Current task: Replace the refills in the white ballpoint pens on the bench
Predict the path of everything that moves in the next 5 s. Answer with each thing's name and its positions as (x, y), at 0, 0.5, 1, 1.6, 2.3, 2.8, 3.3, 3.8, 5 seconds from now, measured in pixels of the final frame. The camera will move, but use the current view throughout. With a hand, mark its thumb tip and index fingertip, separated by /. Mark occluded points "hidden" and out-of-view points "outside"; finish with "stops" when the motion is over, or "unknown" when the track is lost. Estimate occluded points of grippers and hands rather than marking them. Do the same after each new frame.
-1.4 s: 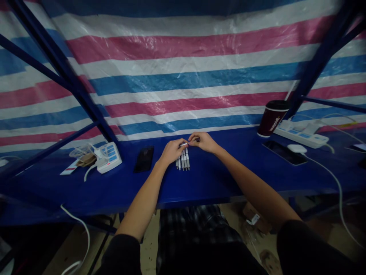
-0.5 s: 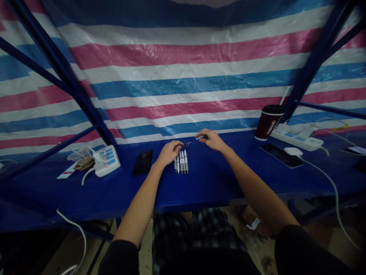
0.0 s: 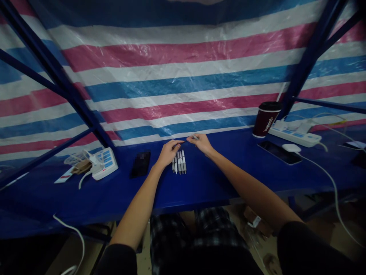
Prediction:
white ballpoint pen: (176, 146) (168, 142) (170, 148) (172, 146) (175, 147) (175, 148) (175, 149) (179, 149) (179, 150)
grey pen grip tip: (196, 138) hidden hidden (194, 138) (198, 138) (195, 141) (190, 145) hidden hidden
thin pen refill: (185, 141) (194, 132) (187, 136) (183, 139) (185, 142) (185, 143) hidden hidden hidden
left hand: (180, 145)/(184, 141) (167, 136)/(166, 131) (177, 141)/(175, 134) (182, 145)/(182, 140) (181, 147)/(181, 143) (182, 148)/(183, 144) (185, 149)/(185, 141) stops
right hand: (186, 138)/(189, 141) (198, 130)/(201, 135) (194, 129)/(198, 136) (186, 139)/(187, 141) (193, 140)/(191, 139) (191, 144)/(188, 143) (184, 150)/(185, 147) (184, 149)/(184, 149) (184, 147)/(187, 152)

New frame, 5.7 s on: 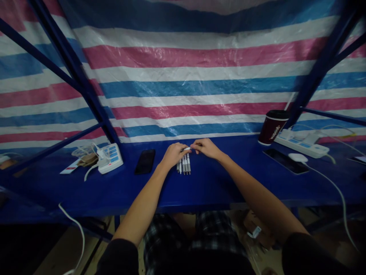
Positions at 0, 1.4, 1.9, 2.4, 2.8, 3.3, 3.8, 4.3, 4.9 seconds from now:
white ballpoint pen: (187, 149) (185, 139) (172, 157) (179, 162) stops
white ballpoint pen: (189, 163) (189, 163) (189, 163) (198, 160) (191, 146) (189, 146) (186, 147) stops
left hand: (190, 150)/(190, 151) (183, 138)/(179, 129) (173, 152)/(171, 145) (177, 146)/(175, 142) (190, 149)/(192, 146) (189, 148)/(190, 149) (188, 148)/(190, 147) (189, 149)/(192, 146) (186, 147)/(191, 145)
right hand: (190, 146)/(193, 151) (187, 149)/(187, 152) (186, 154)/(194, 159) (192, 156)/(199, 157) (193, 144)/(196, 152) (192, 146)/(192, 148) (191, 149)/(192, 142) (191, 149)/(192, 142) (197, 147)/(194, 143)

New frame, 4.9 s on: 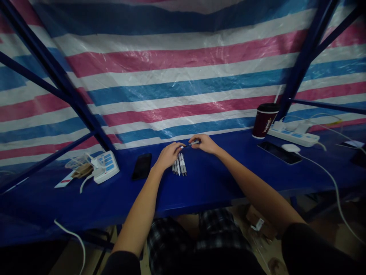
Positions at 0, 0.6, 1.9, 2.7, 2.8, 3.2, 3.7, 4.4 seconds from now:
white ballpoint pen: (180, 148) (177, 148) (170, 142) (178, 148) (178, 149) (180, 149) (176, 147) (177, 148)
grey pen grip tip: (196, 143) (198, 140) hidden (197, 142) (197, 142) (198, 142) (201, 137) (197, 142)
thin pen refill: (187, 146) (187, 144) (189, 135) (187, 145) stops
left hand: (181, 148)/(186, 146) (178, 148)/(184, 145) (175, 141)/(175, 138) (182, 149)/(184, 146) (183, 150)/(184, 147) (185, 150)/(185, 147) (181, 148)/(181, 145) (182, 148)/(182, 146)
right hand: (192, 147)/(189, 143) (191, 142)/(192, 145) (195, 134)/(197, 137) (189, 144)/(189, 144) (188, 145)/(189, 146) (187, 145)/(191, 147) (195, 139)/(195, 139) (192, 146)/(190, 144)

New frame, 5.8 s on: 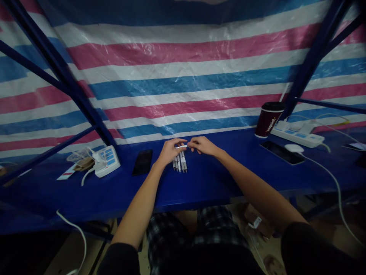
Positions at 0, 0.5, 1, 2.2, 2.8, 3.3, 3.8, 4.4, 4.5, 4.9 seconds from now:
white ballpoint pen: (182, 147) (182, 147) (179, 139) (167, 159) (170, 164) stops
white ballpoint pen: (185, 162) (185, 162) (185, 162) (185, 162) (189, 161) (184, 144) (184, 143) (181, 144) stops
left hand: (186, 148)/(188, 142) (186, 147)/(188, 146) (179, 137)/(176, 127) (171, 152)/(169, 148) (171, 147)/(169, 146) (187, 145)/(189, 139) (186, 144)/(189, 144) stops
right hand: (187, 144)/(190, 148) (188, 146)/(190, 149) (183, 149)/(185, 151) (182, 156)/(188, 159) (186, 157)/(195, 156) (187, 143)/(189, 147) (189, 142)/(190, 146) (187, 143)/(189, 139) stops

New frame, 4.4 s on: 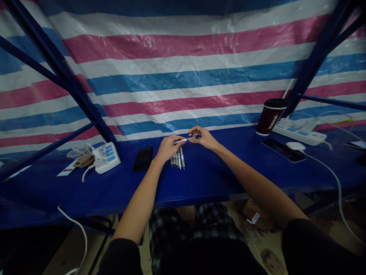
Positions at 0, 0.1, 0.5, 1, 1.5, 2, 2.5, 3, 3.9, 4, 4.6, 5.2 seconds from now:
white ballpoint pen: (181, 141) (182, 140) (182, 142) (184, 142) (179, 140) (176, 140) stops
grey pen grip tip: (195, 136) (196, 137) (194, 138) (195, 139) (196, 135) (200, 135) (202, 135) (201, 145) (197, 143) (198, 142) hidden hidden
left hand: (185, 142)/(187, 140) (185, 142)/(187, 140) (186, 143)/(188, 141) (187, 143)/(189, 142) (182, 141)/(186, 139) (178, 141)/(185, 138) (179, 140)/(184, 137) (178, 139)/(184, 137) stops
right hand: (188, 140)/(189, 136) (188, 140)/(189, 137) (188, 142)/(189, 137) (188, 140)/(190, 143) (190, 139)/(187, 138) (192, 136)/(192, 138) (195, 136)/(193, 137) (201, 150)/(196, 151) (192, 146)/(191, 147) (194, 143)/(192, 145) (198, 138)/(196, 141) (199, 133)/(198, 136)

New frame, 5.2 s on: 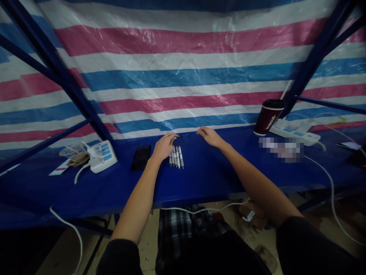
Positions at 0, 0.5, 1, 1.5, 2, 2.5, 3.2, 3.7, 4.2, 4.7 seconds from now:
grey pen grip tip: hidden hidden hidden (194, 138) (194, 138) (198, 135) (202, 130) (198, 134) (200, 133) (194, 138)
thin pen refill: (184, 135) (185, 138) (185, 140) (185, 140) (185, 140) (189, 128) (186, 133) (187, 138) (187, 138) hidden
left hand: (174, 139)/(180, 137) (176, 140)/(182, 138) (179, 142)/(185, 140) (181, 141)/(184, 140) (182, 141)/(185, 140) (170, 130)/(172, 126) (177, 138)/(178, 134) (183, 142)/(186, 139) (180, 141)/(182, 138) (184, 143)/(186, 139)
right hand: (198, 132)/(197, 135) (194, 135)/(194, 138) (190, 138)/(190, 141) (188, 139)/(189, 141) (188, 140)/(188, 141) (196, 128)/(198, 130) (194, 132)/(195, 134) (192, 134)/(191, 135) (195, 137)/(194, 134) (189, 142)/(189, 139)

